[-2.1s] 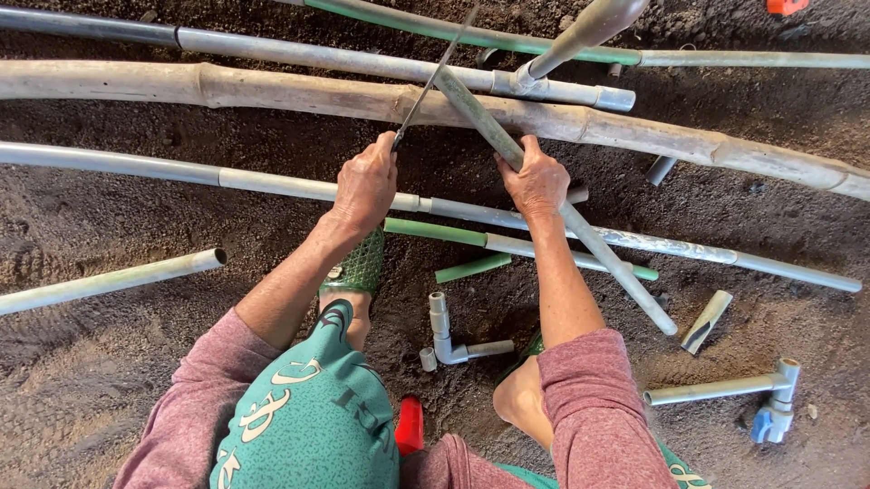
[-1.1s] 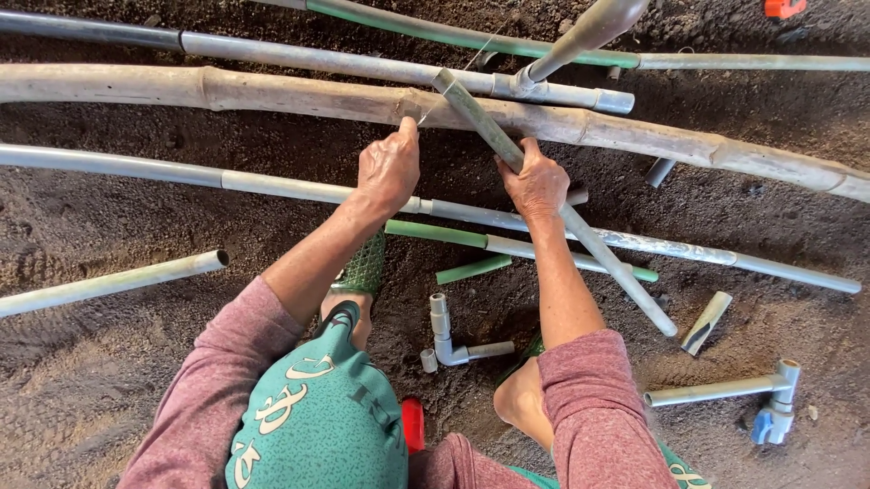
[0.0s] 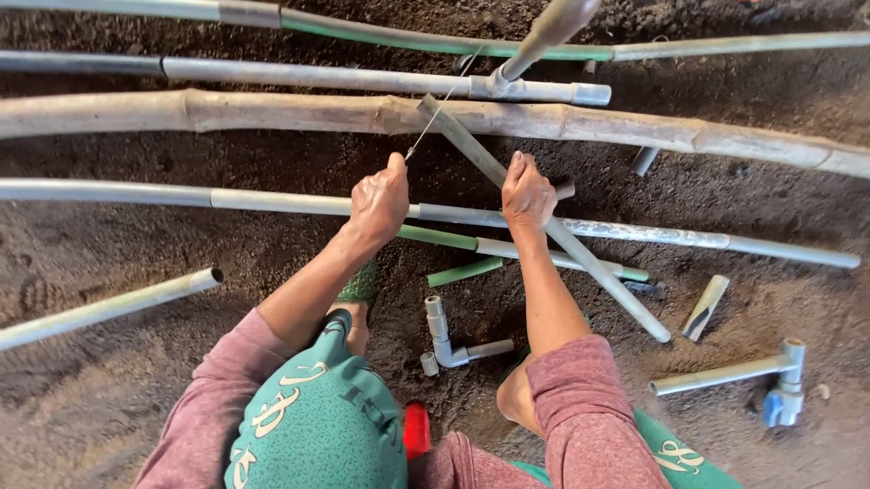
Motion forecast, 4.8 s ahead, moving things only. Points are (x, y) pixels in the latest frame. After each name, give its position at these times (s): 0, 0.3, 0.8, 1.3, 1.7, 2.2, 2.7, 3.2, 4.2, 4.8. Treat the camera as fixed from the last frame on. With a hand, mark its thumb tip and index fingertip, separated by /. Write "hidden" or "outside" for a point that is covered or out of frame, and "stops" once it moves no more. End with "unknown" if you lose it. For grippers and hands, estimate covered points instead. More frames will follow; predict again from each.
thin metal saw blade: (443, 103) (442, 109) (437, 119) (433, 122) (428, 126) (437, 119) (442, 114) (456, 93) (448, 102) (430, 125)
left hand: (398, 174)/(400, 179) (399, 179)/(402, 184) (394, 192)/(398, 191) (392, 189)/(393, 192) (386, 192)/(391, 197) (392, 187)/(391, 192) (394, 178)/(396, 182) (399, 167)/(397, 173) (398, 171)/(400, 175) (383, 192)/(387, 200)

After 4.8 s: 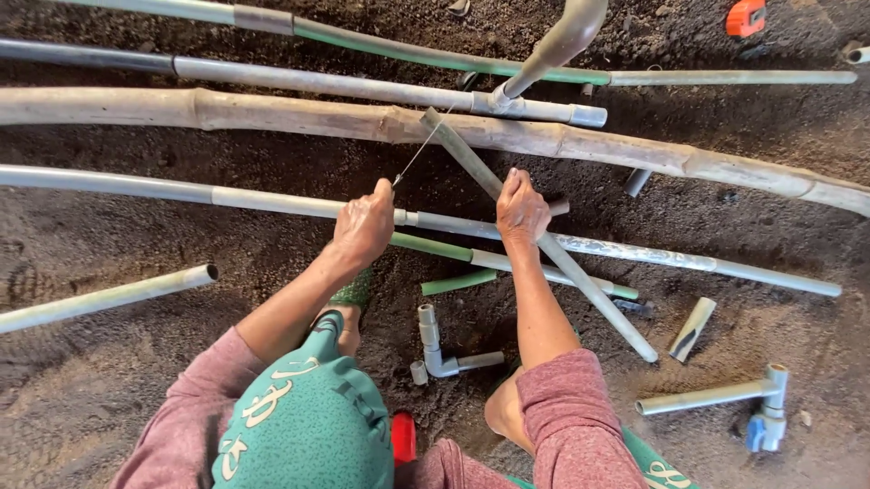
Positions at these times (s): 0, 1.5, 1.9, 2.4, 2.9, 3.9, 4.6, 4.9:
thin metal saw blade: (434, 132) (454, 74) (444, 69) (434, 103) (433, 105) (443, 95) (435, 101) (450, 87)
gray-green PVC pipe piece: (542, 239) (571, 211) (556, 198) (545, 221) stops
left hand: (384, 195)/(388, 202) (400, 149)/(401, 146) (393, 146)/(396, 148) (383, 166)/(388, 173) (383, 165)/(386, 172) (389, 155)/(393, 160) (387, 165)/(389, 173) (392, 150)/(395, 154)
right hand: (513, 171)/(513, 186) (539, 131)/(535, 151) (526, 121)/(524, 140) (510, 149)/(510, 165) stops

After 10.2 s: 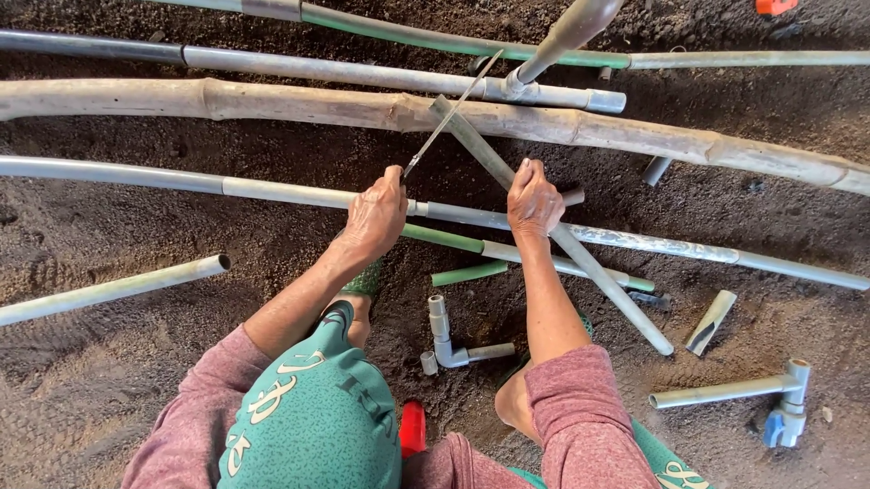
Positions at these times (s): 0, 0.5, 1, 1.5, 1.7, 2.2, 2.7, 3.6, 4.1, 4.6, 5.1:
thin metal saw blade: (451, 113) (454, 107) (458, 105) (467, 92) (455, 104) (454, 108) (456, 108) (476, 83) (470, 91) stops
left hand: (398, 189)/(399, 179) (398, 175)/(403, 166) (399, 173)/(408, 172) (402, 173)/(410, 171) (400, 178)/(409, 177) (399, 181)/(410, 181) (403, 180)/(410, 180) (412, 166)/(418, 164) (413, 168)/(419, 167) stops

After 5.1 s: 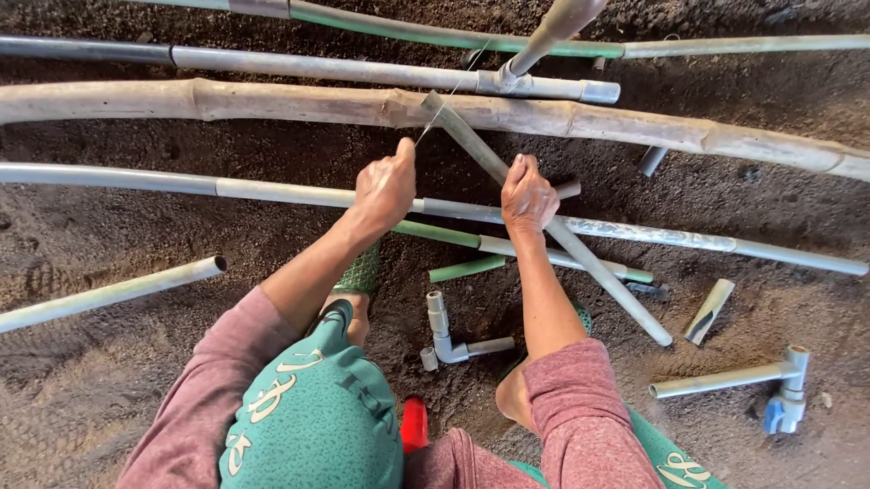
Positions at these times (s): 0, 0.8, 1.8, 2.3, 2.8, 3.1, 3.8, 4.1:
thin metal saw blade: (454, 91) (412, 80) (439, 105) (433, 114) (430, 120) (456, 85) (434, 116) (454, 92)
left hand: (399, 170)/(408, 171) (389, 172)/(402, 188) (398, 167)/(407, 183) (391, 183)/(399, 198) (389, 185)/(397, 198) (406, 157)/(414, 169) (391, 184)/(401, 195) (405, 164)/(413, 177)

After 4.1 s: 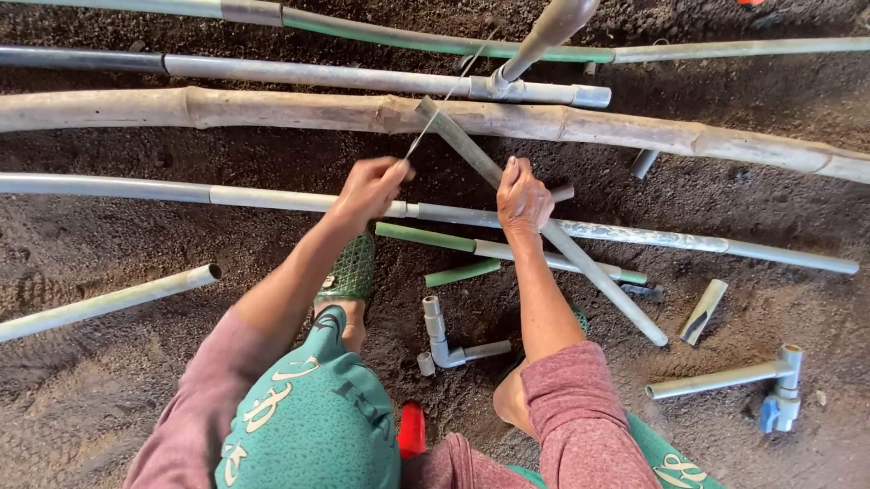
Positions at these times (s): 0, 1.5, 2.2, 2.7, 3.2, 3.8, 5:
thin metal saw blade: (451, 94) (450, 93) (434, 117) (434, 116) (434, 116) (444, 103) (464, 76)
left hand: (403, 166)/(410, 179) (405, 171)/(415, 181) (391, 186)/(401, 198) (393, 182)/(402, 194) (392, 179)/(400, 193) (397, 161)/(404, 176) (413, 148)/(420, 162)
right hand: (511, 158)/(512, 173) (527, 151)/(524, 168) stops

